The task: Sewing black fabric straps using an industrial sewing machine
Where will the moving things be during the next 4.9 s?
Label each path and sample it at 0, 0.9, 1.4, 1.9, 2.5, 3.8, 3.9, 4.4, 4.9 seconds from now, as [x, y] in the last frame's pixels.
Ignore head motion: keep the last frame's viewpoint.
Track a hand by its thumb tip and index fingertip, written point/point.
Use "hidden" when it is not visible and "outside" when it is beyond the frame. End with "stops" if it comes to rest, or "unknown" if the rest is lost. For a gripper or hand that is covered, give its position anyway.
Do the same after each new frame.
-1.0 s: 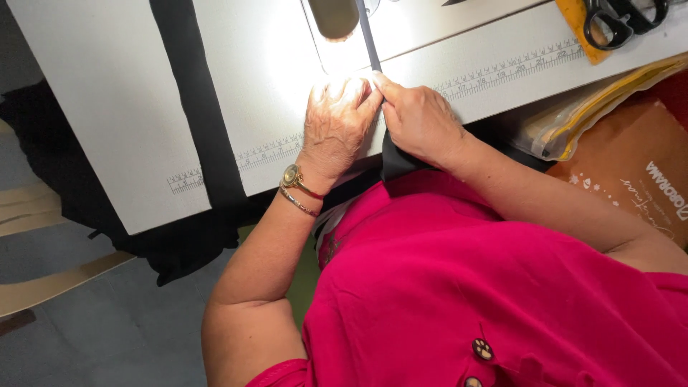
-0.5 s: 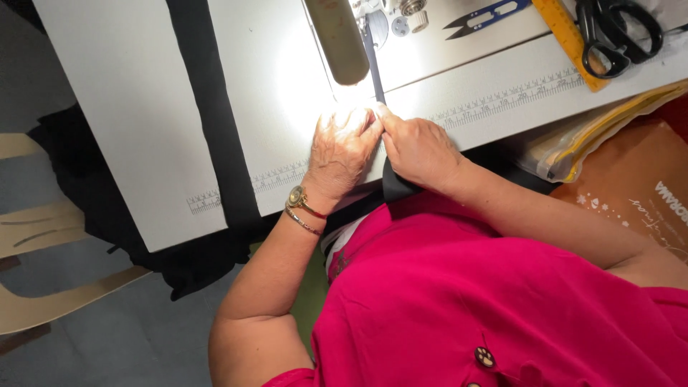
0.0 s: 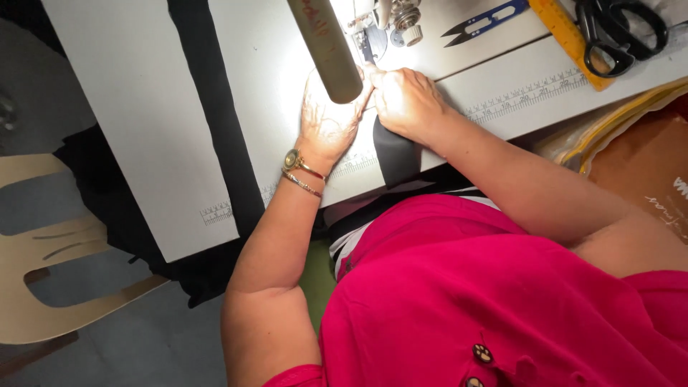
folded black fabric strap: [394, 151] [399, 155] [404, 157] [397, 165] [402, 177] [401, 151] stops
left hand: [378, 77]/[367, 80] [385, 113]/[360, 87] [394, 129]/[376, 117] [366, 94]/[370, 81] [378, 125]/[384, 120] [370, 109]/[382, 100] [381, 105]/[368, 79] [386, 108]/[373, 81] [385, 113]/[387, 89]
right hand: [390, 95]/[364, 64] [408, 167]/[403, 140] [394, 102]/[411, 100] [398, 125]/[395, 85] [396, 131]/[383, 99] [413, 143]/[388, 110] [413, 151]/[405, 114] [414, 152]/[400, 148] [406, 83]/[400, 83]

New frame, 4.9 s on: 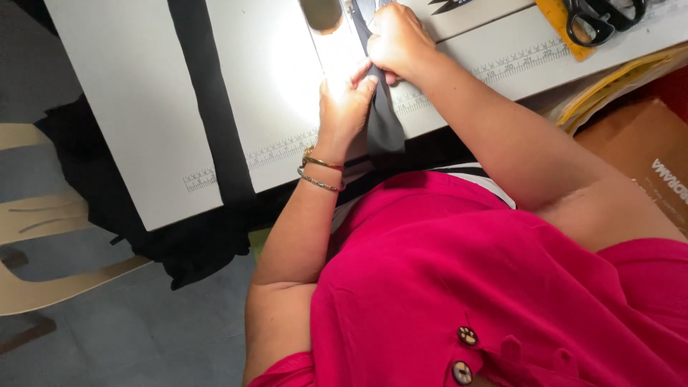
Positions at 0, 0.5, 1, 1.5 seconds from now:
folded black fabric strap: [383, 116] [397, 138] [404, 144] [396, 130]
left hand: [370, 80]/[373, 57] [376, 93]/[379, 98] [360, 108]/[363, 112] [354, 84]/[355, 93]
right hand: [392, 48]/[385, 47] [384, 79]/[385, 61] [390, 91]/[376, 59] [375, 75]/[382, 78]

